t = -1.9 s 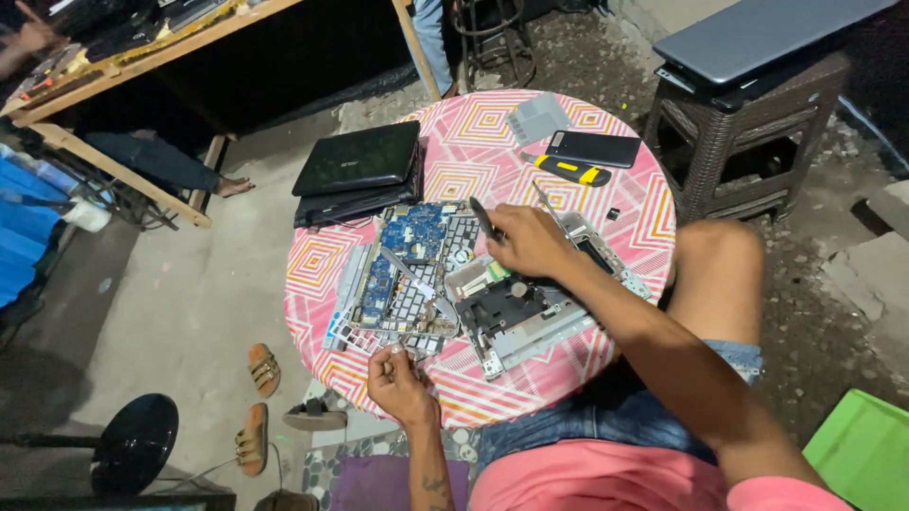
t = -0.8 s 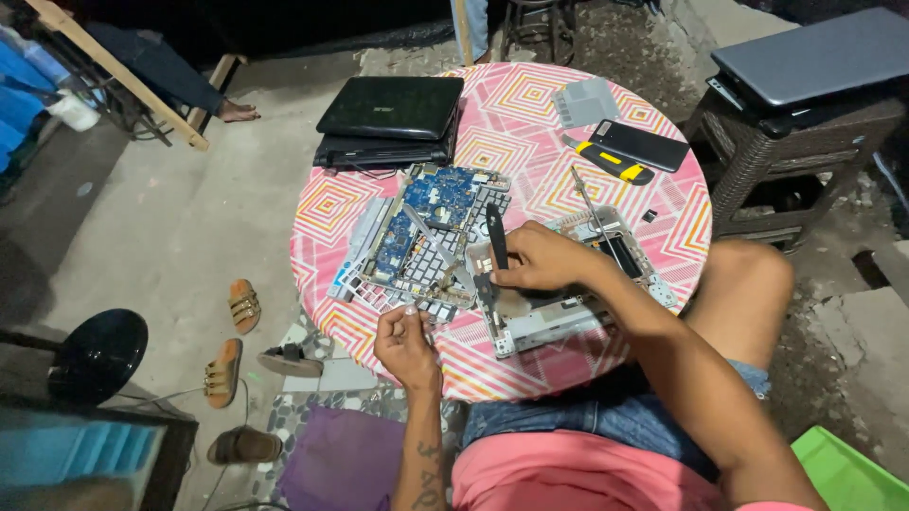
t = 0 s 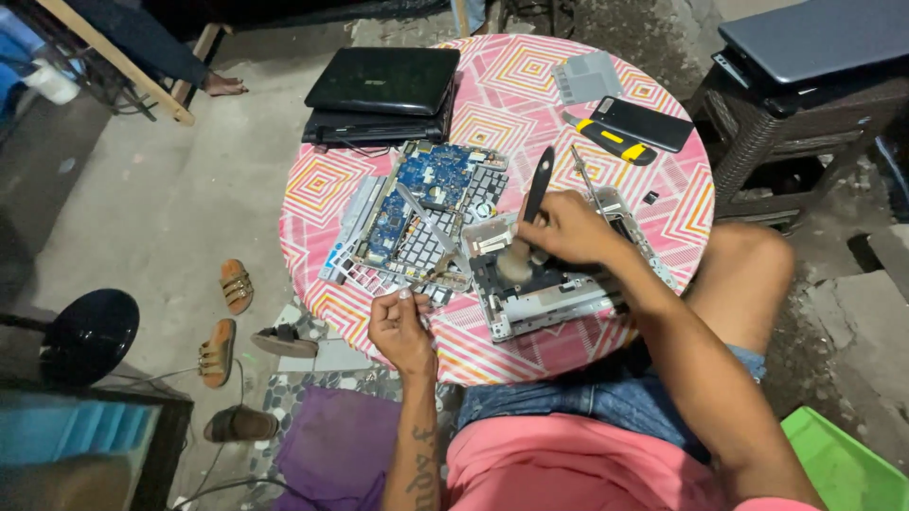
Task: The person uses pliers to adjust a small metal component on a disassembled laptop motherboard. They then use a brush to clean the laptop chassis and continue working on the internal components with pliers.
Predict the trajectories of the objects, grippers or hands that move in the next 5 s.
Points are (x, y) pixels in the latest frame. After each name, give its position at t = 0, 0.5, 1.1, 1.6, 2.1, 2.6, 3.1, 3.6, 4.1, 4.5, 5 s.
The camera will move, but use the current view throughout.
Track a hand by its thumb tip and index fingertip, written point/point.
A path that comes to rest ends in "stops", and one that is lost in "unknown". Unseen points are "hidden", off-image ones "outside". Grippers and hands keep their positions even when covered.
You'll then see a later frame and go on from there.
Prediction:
black-handled brush: (531, 210) (530, 223) (517, 254) (534, 246) (541, 279) (544, 285) (541, 287) (543, 288) (554, 285) (544, 295) (529, 290)
left hand: (404, 292)/(406, 292) (406, 292)/(410, 294) (440, 290)/(442, 296) (441, 292)/(445, 296) (452, 296)/(455, 300) (453, 295)/(456, 299) (449, 295)/(455, 302) (452, 294)/(453, 296) (452, 296)/(448, 284) stops
right hand: (516, 231)/(530, 231) (518, 243)/(525, 241) (499, 257)/(500, 257) (524, 248)/(519, 239) (523, 284)/(521, 278) (525, 288)/(520, 283) (520, 291)/(522, 286) (521, 291)/(519, 289) (561, 277)/(530, 264) (542, 283)/(527, 286) (521, 288)/(510, 284)

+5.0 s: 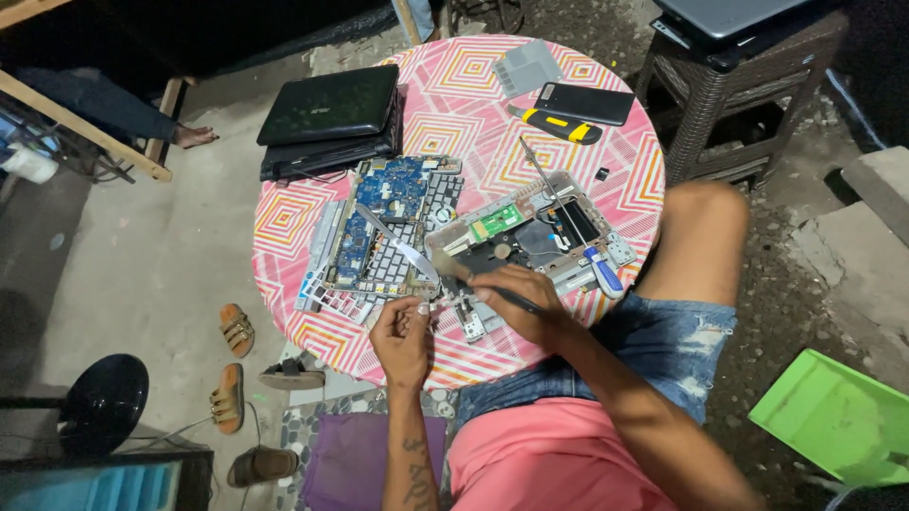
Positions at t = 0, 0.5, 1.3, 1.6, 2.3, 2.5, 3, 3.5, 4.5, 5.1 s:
black-handled brush: (489, 287) (492, 289) (511, 296) (511, 296) (473, 261) stops
silver table knife: (396, 244) (396, 244) (396, 244) (396, 244) (396, 244) (396, 244) (394, 240) (566, 202) (603, 262) (579, 272)
small metal hinge bracket: hidden (458, 301) (422, 353) (428, 354) (452, 318) (452, 309) (438, 308) hidden hidden (489, 331)
left hand: (422, 307)/(417, 297) (464, 313)/(468, 299) (441, 366)/(441, 365) (449, 373)/(446, 377) (457, 335)/(453, 337) (458, 323)/(457, 333) (445, 324)/(442, 327) (472, 339)/(481, 322) (503, 362)/(498, 347) (493, 345)/(494, 352)
right hand: (480, 286)/(469, 284) (483, 302)/(486, 289) (496, 303)/(491, 293) (496, 301)/(491, 293) (493, 276)/(478, 246) (493, 285)/(483, 271) (414, 271)/(430, 258) (574, 250)/(574, 257) (538, 289)/(541, 286) (515, 300)/(514, 302)

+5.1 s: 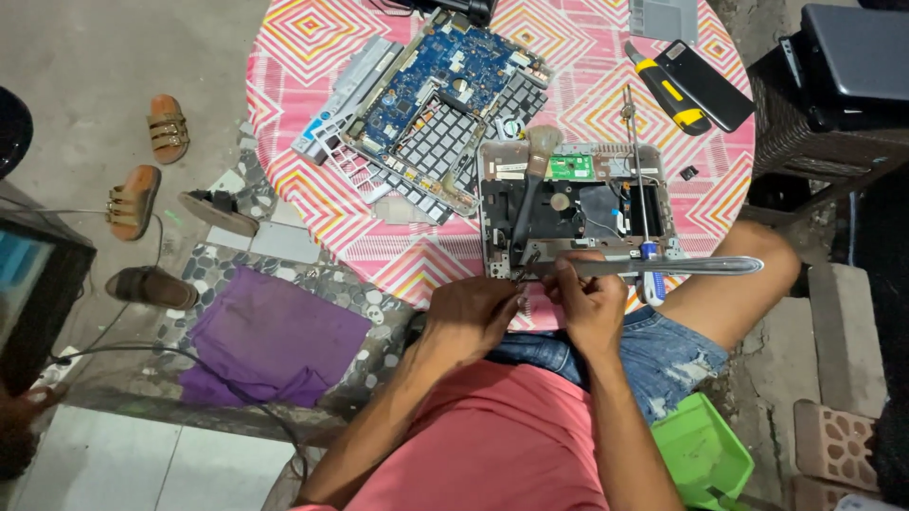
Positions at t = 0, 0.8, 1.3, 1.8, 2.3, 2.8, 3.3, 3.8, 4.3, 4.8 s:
silver table knife: (650, 267) (656, 300) (659, 317) (662, 319) (663, 324) (658, 324) (656, 336) (663, 324) (663, 327) (653, 319)
left hand: (521, 299)/(512, 305) (510, 308)/(504, 311) (513, 301)/(498, 316) (511, 296)/(499, 311) (510, 295)/(499, 311) (507, 297)/(495, 314) (500, 304)/(492, 318) (499, 300)/(493, 311) stops
right hand: (559, 261)/(555, 263) (546, 274)/(540, 268) (542, 273)/(535, 272) (542, 277)/(532, 277) (542, 276)/(532, 277) (539, 277)/(528, 277) (544, 281)/(536, 275) (553, 280)/(535, 276) (550, 281)/(533, 275) (547, 280)/(525, 276)

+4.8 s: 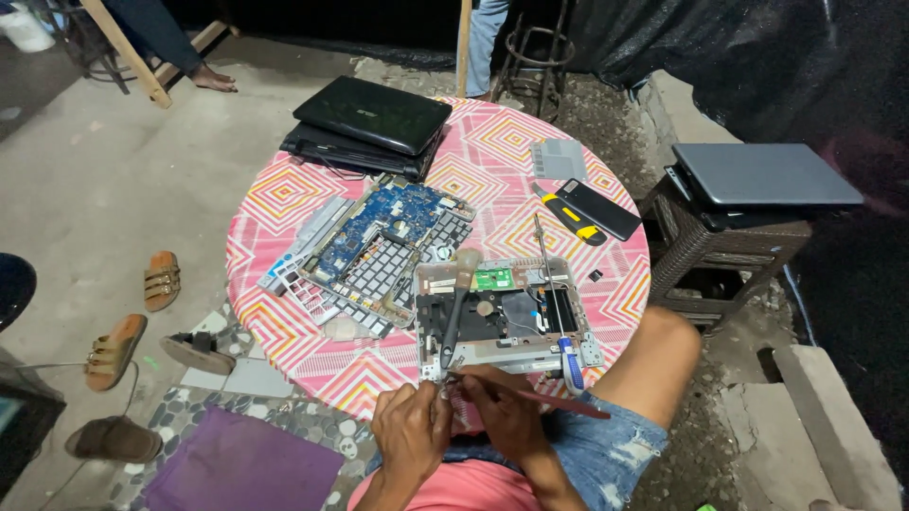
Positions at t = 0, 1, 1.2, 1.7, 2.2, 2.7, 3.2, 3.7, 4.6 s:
silver table knife: (537, 396) (536, 357) (544, 356) stops
right hand: (471, 378)/(455, 376) (468, 368)/(473, 373) (475, 363)/(479, 370) (484, 365)/(480, 366) (478, 368)/(472, 368) (478, 373)/(471, 370) (478, 369)/(473, 369) (461, 371)/(463, 376) (471, 363)/(470, 368)

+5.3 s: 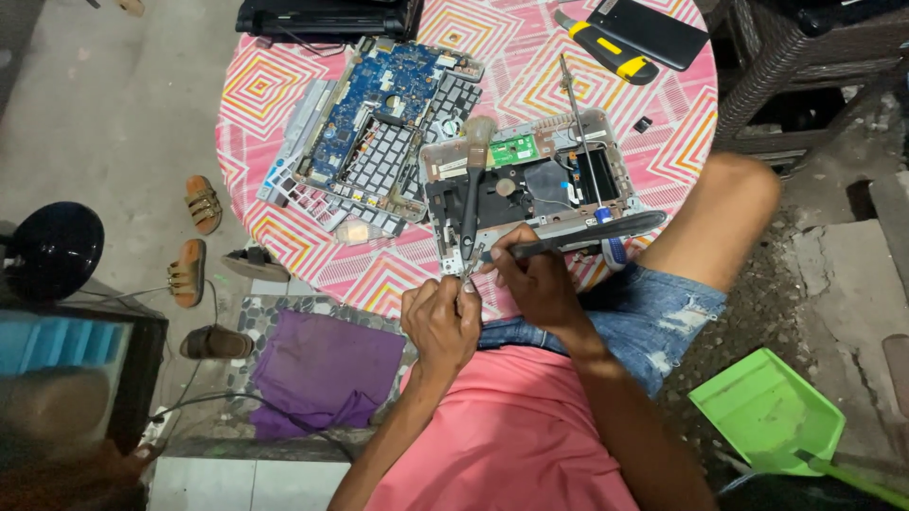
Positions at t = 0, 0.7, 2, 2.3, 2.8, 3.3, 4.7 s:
right hand: (495, 253)/(493, 257) (491, 260)/(491, 272) (494, 261)/(494, 269) (497, 256)/(494, 264) (495, 261)/(494, 272) (497, 260)/(496, 267) (490, 260)/(494, 283)

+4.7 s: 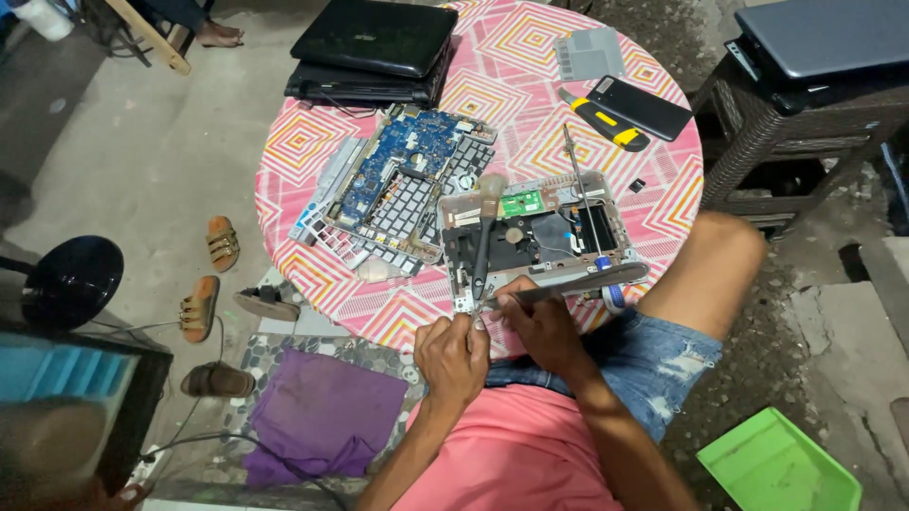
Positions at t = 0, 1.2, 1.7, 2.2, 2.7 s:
silver table knife: (565, 287) (608, 295) (597, 292) (562, 266) (549, 247)
small metal hinge bracket: (480, 308) (472, 308) (446, 314) (418, 270) (447, 275)
left hand: (475, 324)/(469, 343) (460, 327)/(461, 345) (426, 356)/(434, 374) (426, 284)/(416, 302) (452, 288)/(444, 277)
right hand: (498, 297)/(501, 319) (538, 281)/(526, 291) (525, 288)/(515, 289) (532, 290)/(515, 332) (524, 296)/(517, 304)

